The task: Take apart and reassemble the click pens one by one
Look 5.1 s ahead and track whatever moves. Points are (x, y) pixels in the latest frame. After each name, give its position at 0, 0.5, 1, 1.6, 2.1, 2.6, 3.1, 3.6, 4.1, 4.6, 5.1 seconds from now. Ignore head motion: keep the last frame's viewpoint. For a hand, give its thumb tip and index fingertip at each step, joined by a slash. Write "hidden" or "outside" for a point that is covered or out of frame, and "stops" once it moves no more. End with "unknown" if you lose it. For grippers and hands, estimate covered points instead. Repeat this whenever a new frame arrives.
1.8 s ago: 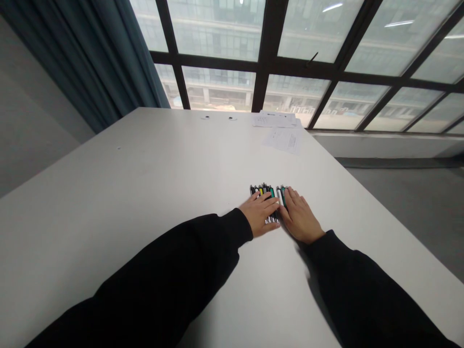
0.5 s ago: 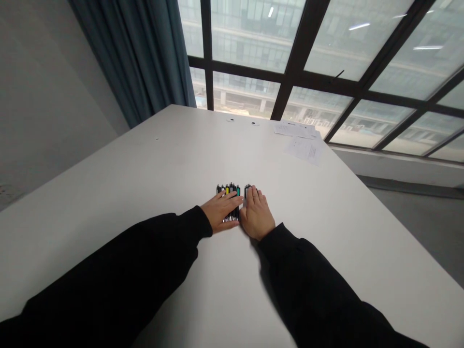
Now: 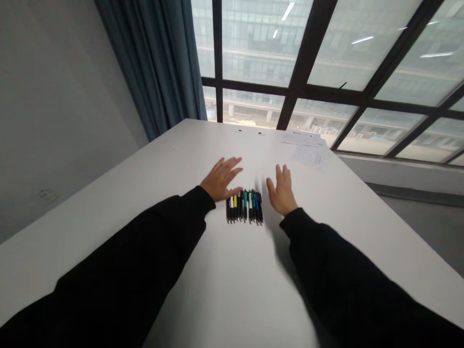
black click pen: (260, 208) (260, 208) (260, 208) (260, 208) (260, 208) (260, 208) (260, 208) (260, 208) (262, 206) (271, 201) (275, 206)
left hand: (241, 188)/(242, 169) (247, 85)/(246, 69) (233, 307)/(254, 253) unknown
right hand: (269, 178)/(278, 164) (416, 129)/(381, 101) (308, 300)/(292, 247) (305, 299)/(288, 246) (303, 295)/(287, 247) (303, 294)/(287, 247) (303, 293)/(288, 247) (262, 236)/(266, 209) (270, 219)/(270, 220) (281, 205)/(280, 207) (297, 206)/(295, 203)

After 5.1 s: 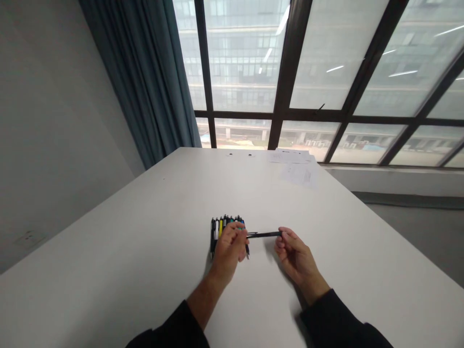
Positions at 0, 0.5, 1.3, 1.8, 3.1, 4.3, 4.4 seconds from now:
black click pen: (263, 234) (261, 230) (259, 232) (259, 236) (260, 283) (263, 291) (262, 292)
right hand: (283, 233)/(282, 229) (279, 233)/(278, 229) (280, 234)/(278, 238) (280, 233)/(281, 247) (273, 239)/(282, 264) (266, 248)/(269, 252) (266, 249)/(269, 250)

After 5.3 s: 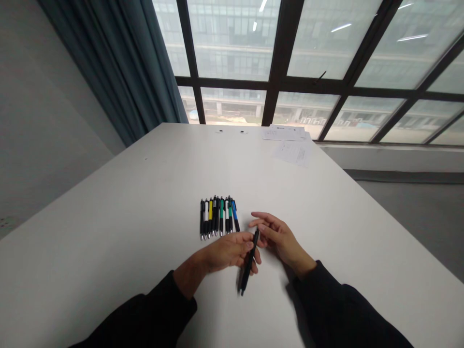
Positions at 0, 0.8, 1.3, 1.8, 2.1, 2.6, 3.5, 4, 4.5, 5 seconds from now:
black click pen: (249, 260) (247, 262) (245, 264) (236, 263) (236, 263) (233, 264) (231, 268) stops
small metal pen tip: hidden (256, 232) (258, 229) (259, 221) (258, 219) (259, 221) (260, 226) stops
small pen spring: hidden hidden hidden hidden hidden (257, 242) (271, 229) (264, 229) stops
thin ink refill: hidden hidden hidden hidden hidden hidden (260, 244) (261, 244) (261, 242) (267, 233)
left hand: (256, 246)/(260, 248) (255, 243)/(260, 245) (255, 241)/(261, 238) (255, 236)/(255, 246) (255, 237)/(257, 247) (255, 238)/(255, 251) (253, 251)/(252, 262) (254, 252)/(252, 262) (254, 252)/(252, 263) (255, 255)/(255, 266)
right hand: (260, 227)/(254, 217) (258, 229)/(255, 215) (258, 233)/(253, 219) (261, 225)/(262, 218) (262, 225)/(259, 217) (257, 238)/(254, 236) (272, 227)/(275, 234) (267, 230)/(266, 230) (272, 236)/(273, 240) (280, 236)/(281, 238)

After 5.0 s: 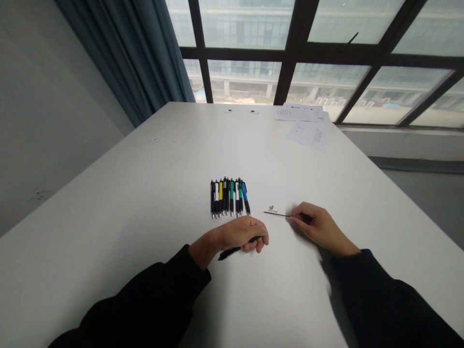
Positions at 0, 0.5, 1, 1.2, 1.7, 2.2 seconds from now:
black click pen: (241, 247) (256, 242) (274, 226) (276, 228) (275, 229) (280, 230)
thin ink refill: (278, 215) (278, 215) (287, 218) (283, 215) (278, 215) (287, 202)
left hand: (266, 235)/(266, 245) (271, 246)/(286, 243) (291, 233)/(298, 228) (292, 231)/(290, 225) (239, 198)/(232, 212) (281, 234)/(278, 233)
right hand: (291, 219)/(292, 220) (292, 216)/(293, 218) (292, 212)/(294, 216) (293, 212)/(294, 215) (289, 219)/(288, 214) (296, 208)/(296, 211)

